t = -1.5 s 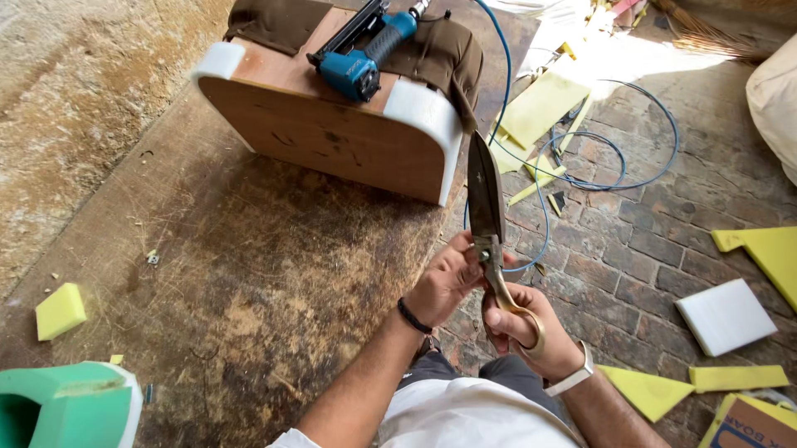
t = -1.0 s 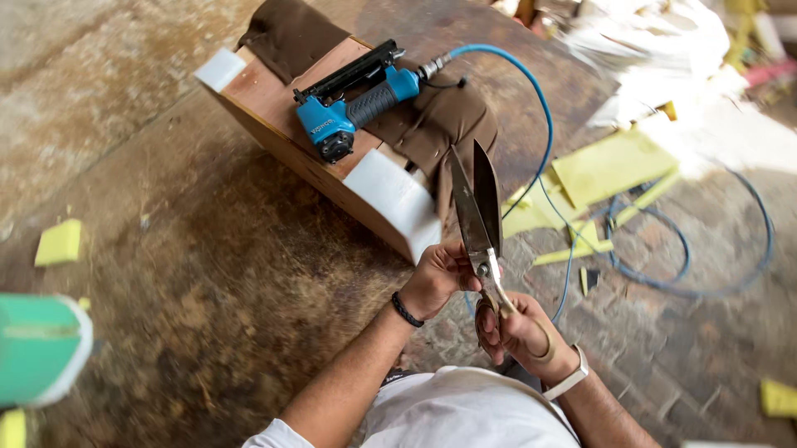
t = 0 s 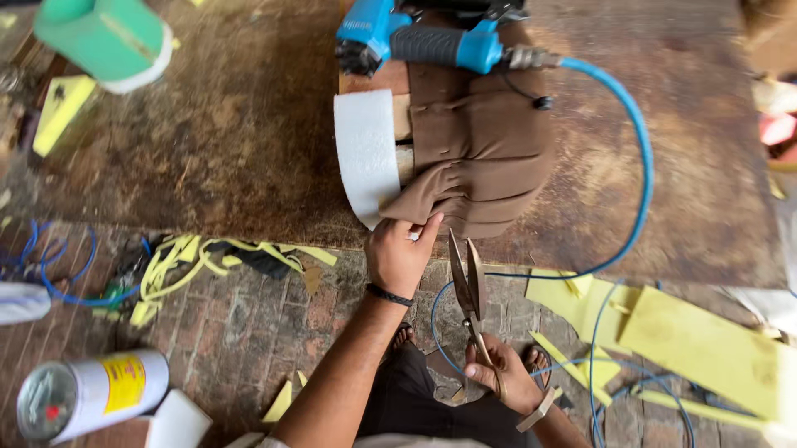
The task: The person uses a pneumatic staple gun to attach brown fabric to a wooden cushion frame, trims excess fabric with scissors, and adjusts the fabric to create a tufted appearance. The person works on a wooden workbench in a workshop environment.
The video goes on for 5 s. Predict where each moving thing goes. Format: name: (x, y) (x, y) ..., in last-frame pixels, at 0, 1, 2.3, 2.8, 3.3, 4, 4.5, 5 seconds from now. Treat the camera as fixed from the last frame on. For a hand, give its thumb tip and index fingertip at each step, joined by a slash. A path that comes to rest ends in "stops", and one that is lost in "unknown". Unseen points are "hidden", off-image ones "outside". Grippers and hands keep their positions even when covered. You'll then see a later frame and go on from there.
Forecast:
large brass-handled scissors: (473, 321) (432, 244) (439, 260) (458, 280) (447, 269) (443, 260) (432, 244) (429, 242)
left hand: (440, 214)/(420, 218) (425, 218)/(412, 234) (417, 228)/(417, 228) (410, 199)/(365, 170) (415, 189)/(400, 193) (401, 192)/(385, 202) (400, 201)/(388, 203) (403, 205)/(387, 209)
right hand: (467, 369)/(473, 362) (465, 283)/(436, 276) (463, 303)/(456, 301) (494, 315)/(477, 326) (481, 303)/(458, 307) (477, 299)/(455, 301) (461, 269)/(431, 276) (457, 273)/(436, 285)

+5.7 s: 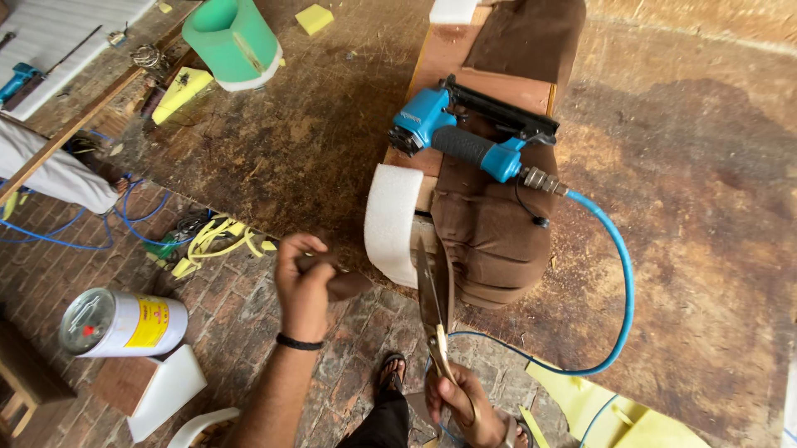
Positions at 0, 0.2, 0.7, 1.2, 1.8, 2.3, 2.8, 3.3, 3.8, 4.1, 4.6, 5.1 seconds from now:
large brass-handled scissors: (437, 339) (450, 342) (459, 335) (450, 299) (455, 290) (447, 282) (444, 329) (370, 271) (299, 172) (296, 169) (309, 162) (303, 184)
blue pneumatic staple gun: (463, 134) (463, 134) (463, 134) (463, 134) (463, 134) (463, 134) (463, 134) (463, 134) (463, 134) (468, 156) (509, 175) (485, 334)
wooden cushion frame with brown tufted fabric: (476, 143) (476, 143) (476, 143) (476, 143) (476, 143) (476, 143) (476, 143) (476, 143) (476, 143) (476, 143) (476, 143) (477, 170)
brown fabric scrap with tan backing: (334, 276) (326, 229) (361, 275) stops
left hand: (328, 267)/(319, 245) (330, 235)/(304, 202) (463, 221)/(453, 222) (454, 221)/(445, 222) (460, 218)/(449, 222) (462, 226)/(453, 224) (386, 207)/(384, 211) (319, 214)/(337, 216) (303, 186)/(305, 184) (300, 176)/(290, 176) (318, 187)/(323, 175) (434, 227)/(451, 209)
right hand: (445, 379)/(438, 395) (455, 383)/(445, 399) (473, 378)/(449, 400) (465, 339)/(446, 362) (469, 318)/(453, 342) (469, 314)/(437, 338) (437, 380)/(445, 409) (356, 319)/(373, 335) (297, 219)/(306, 199) (461, 188)/(483, 163) (493, 210)/(527, 178) (453, 344)/(481, 345)

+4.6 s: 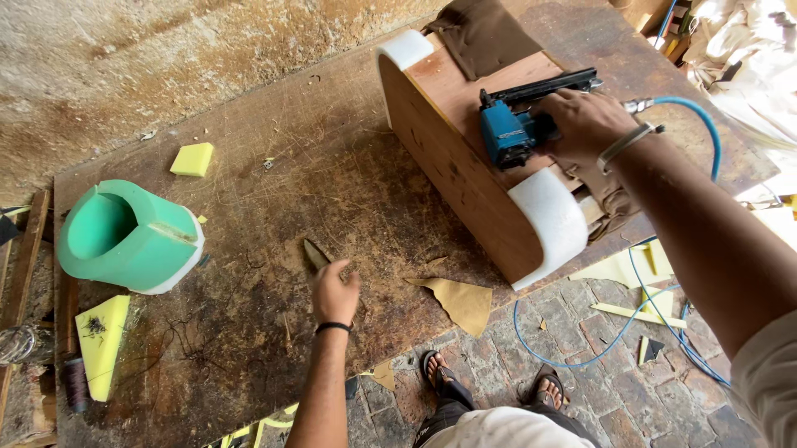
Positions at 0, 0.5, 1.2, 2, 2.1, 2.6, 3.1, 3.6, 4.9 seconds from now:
large brass-handled scissors: (321, 261) (312, 284) stops
blue pneumatic staple gun: (529, 121) (662, 210) (599, 269) (591, 277) (587, 274) (583, 278) (578, 268) (581, 273) (571, 274)
wooden cushion frame with brown tufted fabric: (501, 139) (509, 131) (512, 157) (512, 164) (510, 165) (512, 170) (512, 166) (511, 163) (508, 172)
left hand: (355, 271)/(347, 259) (546, 185)/(552, 160) (558, 211)/(574, 142) (551, 206)/(569, 147) stops
right hand: (536, 153)/(536, 115) (638, 243)/(649, 226) (578, 293)/(577, 278) (567, 298)/(566, 292) (561, 296)/(562, 285) (565, 303)/(568, 298) (565, 299)/(568, 295) (559, 296)/(562, 292) (562, 305)/(563, 302)

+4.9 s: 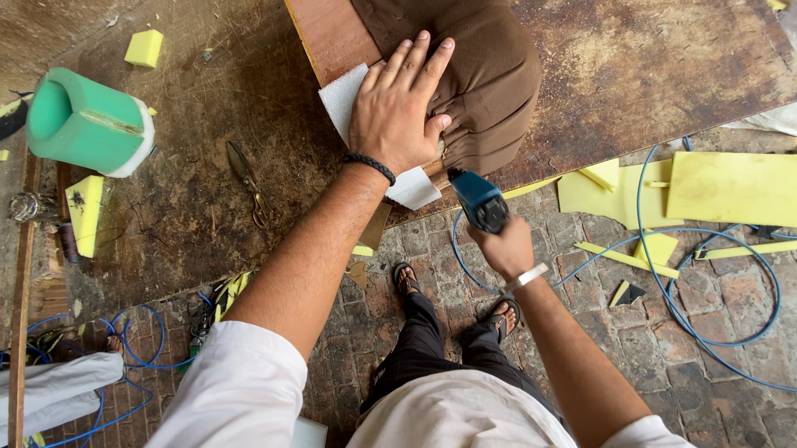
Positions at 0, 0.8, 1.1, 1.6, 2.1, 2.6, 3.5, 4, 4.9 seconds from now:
blue pneumatic staple gun: (478, 200) (478, 209) (479, 216) (506, 256) (557, 236) (616, 88) (577, 8) (588, 63) outside
wooden cushion frame with brown tufted fabric: (426, 68) (429, 82) (429, 80) (424, 59) outside outside outside (301, 1) outside
left hand: (445, 115)/(448, 37) (443, 115)/(446, 41) (444, 117)/(446, 42) (453, 113)/(452, 31) (460, 100)/(463, 35) (418, 74)/(415, 41) (270, 86)/(236, 54) (322, 31)/outside outside
right hand: (474, 234)/(482, 232) (459, 229)/(469, 227) (461, 234)/(472, 235) (494, 281)/(504, 281) (545, 256)/(556, 241) (603, 125)/(614, 76) (400, 143)/(364, 71) (533, 98)/(557, 46) outside

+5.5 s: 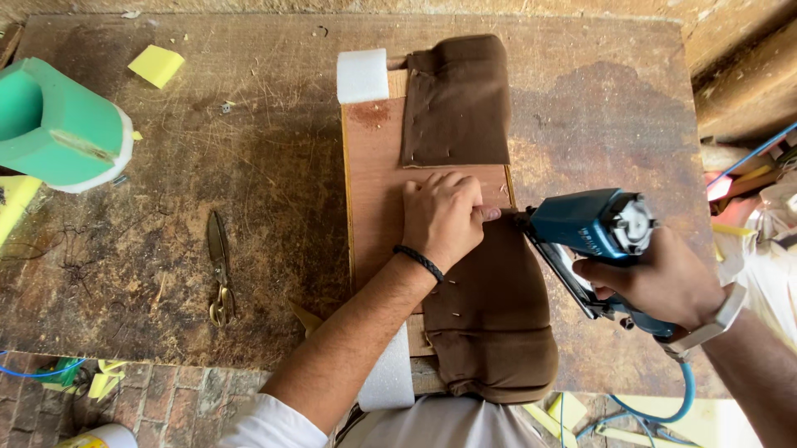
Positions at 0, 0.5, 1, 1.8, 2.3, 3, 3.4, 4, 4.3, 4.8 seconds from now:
blue pneumatic staple gun: (598, 249) (575, 231) (554, 206) (539, 145) (630, 205) (590, 300) stops
wooden cushion frame with brown tufted fabric: (446, 218) (452, 221) (454, 220) (456, 219) (454, 224) (435, 214) (385, 210) (315, 213) (384, 203) (382, 207)
left hand: (487, 208)/(470, 209) (487, 191)/(469, 192) (443, 159)/(456, 121) (407, 150)/(415, 108) (404, 150)/(415, 111) (440, 251)/(400, 203) (280, 232)/(271, 215) (228, 270)/(206, 216) (291, 267)/(279, 206) (316, 167)/(313, 135)
right hand: (580, 268)/(594, 253) (561, 251)/(572, 239) (548, 228)/(564, 219) (530, 169)/(545, 169) (607, 207)/(615, 196) (528, 302)/(537, 264) (444, 362)/(426, 302) (399, 266)/(413, 241) (467, 264)/(479, 239) (329, 366)/(356, 297)

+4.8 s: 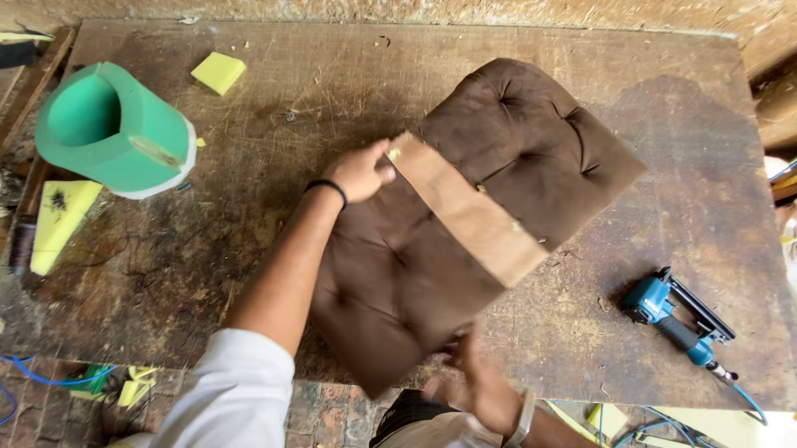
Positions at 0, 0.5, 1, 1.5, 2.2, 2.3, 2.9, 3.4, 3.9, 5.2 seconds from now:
wooden cushion frame with brown tufted fabric: (467, 218) (425, 194) (463, 250) (480, 256) (482, 264) (482, 265) (478, 247) (470, 237) (520, 230) (510, 220)
left hand: (391, 177)/(384, 143) (427, 262)/(388, 216) (395, 279)/(389, 246) (473, 260)/(435, 212) (483, 276)/(463, 232) (480, 275)/(461, 232) (605, 287)/(597, 274) (586, 377)/(573, 319) (539, 354)/(532, 348) (509, 314)/(508, 318)
right hand: (426, 381)/(446, 309) (525, 149)/(564, 108) (588, 311)/(646, 268) (555, 337)/(598, 280) (618, 341)/(634, 309) (629, 323)/(638, 301) (596, 230)/(580, 223) (581, 242)/(569, 203) (580, 323)/(578, 298) (558, 319)/(551, 313)

